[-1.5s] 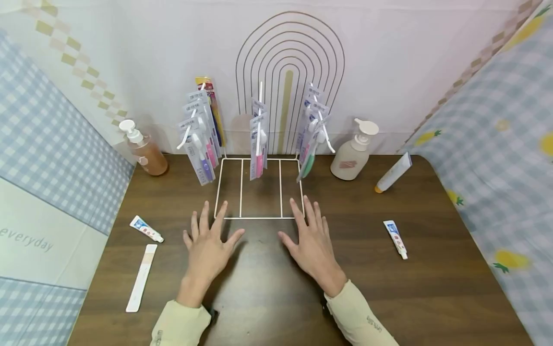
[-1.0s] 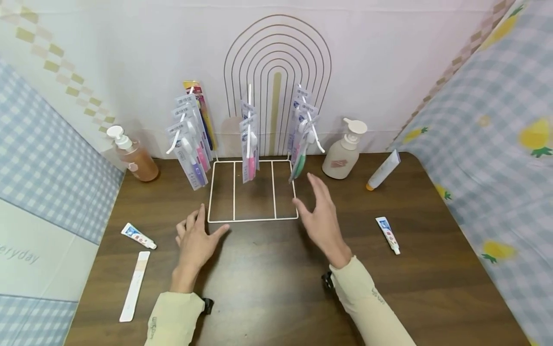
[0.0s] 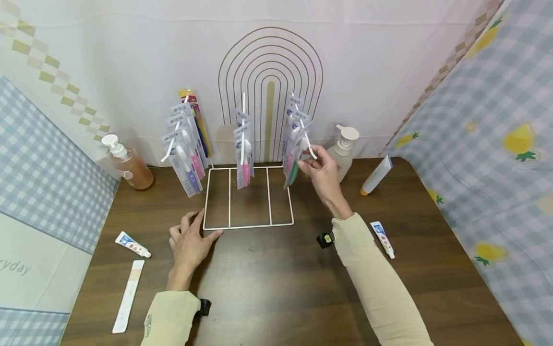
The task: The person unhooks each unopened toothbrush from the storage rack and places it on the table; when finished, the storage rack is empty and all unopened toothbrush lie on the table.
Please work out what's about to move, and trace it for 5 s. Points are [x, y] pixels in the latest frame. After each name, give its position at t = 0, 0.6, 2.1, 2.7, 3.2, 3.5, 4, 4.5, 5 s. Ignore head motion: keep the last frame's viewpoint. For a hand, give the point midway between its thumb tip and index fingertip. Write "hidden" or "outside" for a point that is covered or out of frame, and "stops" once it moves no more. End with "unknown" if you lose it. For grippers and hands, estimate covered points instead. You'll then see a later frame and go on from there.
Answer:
packaged green toothbrush: [292, 162] [292, 161] [305, 212] [303, 218] stops
right hand: [302, 158] [302, 157] [310, 199] [308, 205] [307, 206] [307, 207] [308, 205] [304, 158] [302, 144]

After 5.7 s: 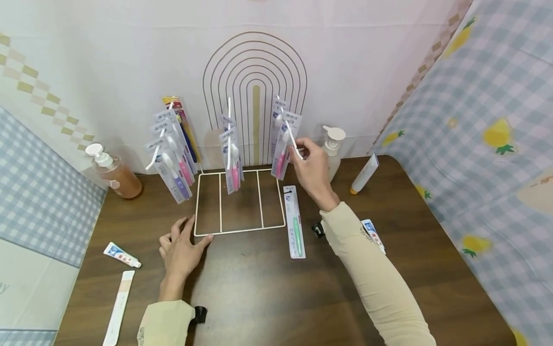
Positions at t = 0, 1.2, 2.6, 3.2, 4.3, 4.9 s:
packaged pink toothbrush: [284, 149] [310, 205] [306, 222] stops
right hand: [291, 147] [314, 191] [310, 209] [309, 208] [306, 179] [285, 127]

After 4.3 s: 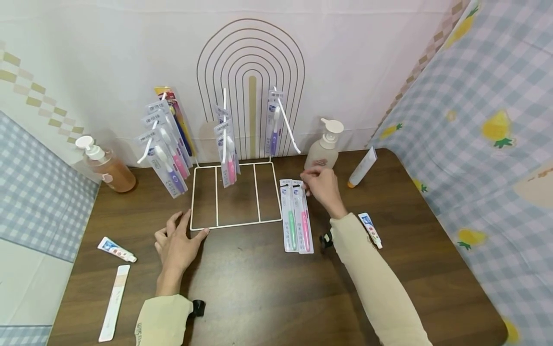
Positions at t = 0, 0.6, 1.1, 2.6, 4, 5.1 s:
packaged purple toothbrush: [274, 126] [275, 127] [270, 128] [320, 193] [316, 219] [315, 219]
right hand: [304, 173] [283, 120] [276, 122] [325, 176] [318, 200] [319, 199]

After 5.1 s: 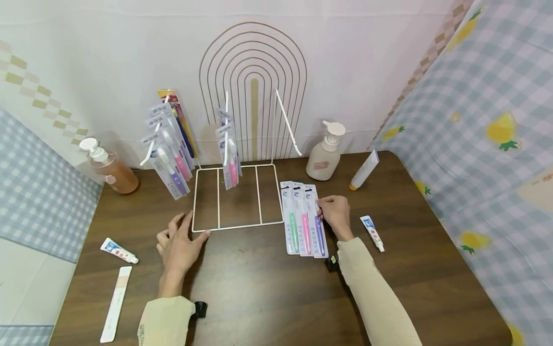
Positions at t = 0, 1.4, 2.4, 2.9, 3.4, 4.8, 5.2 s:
packaged purple toothbrush: [316, 221] [326, 229] stops
packaged pink toothbrush: [231, 161] [229, 159] [243, 163] [276, 186] [317, 199] [330, 220] [331, 220]
right hand: [320, 201] [235, 157] [250, 163] [283, 181] [321, 186] [332, 205] [332, 207]

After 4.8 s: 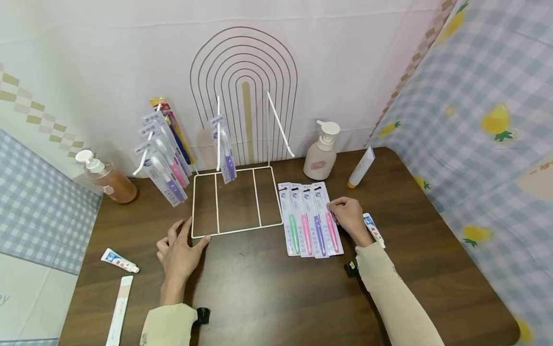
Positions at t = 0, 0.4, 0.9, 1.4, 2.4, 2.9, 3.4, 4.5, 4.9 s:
packaged purple toothbrush: [226, 152] [226, 152] [226, 152] [226, 152] [226, 152] [222, 150] [228, 146] [325, 210] [344, 214]
right hand: [330, 204] [331, 206] [331, 207] [332, 202] [244, 152] [226, 147] [233, 147] [325, 194] [343, 198]

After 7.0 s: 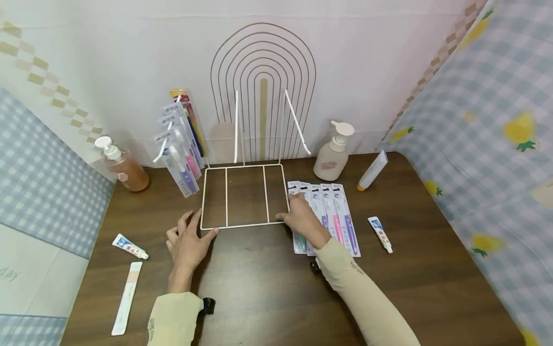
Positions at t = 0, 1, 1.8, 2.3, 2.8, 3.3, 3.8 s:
packaged purple toothbrush: [181, 169] [181, 169] [183, 170] [191, 170] [203, 179] [204, 223] [193, 234]
left hand: [211, 219] [189, 200] [181, 179] [192, 183] [203, 193] [202, 231] [192, 239]

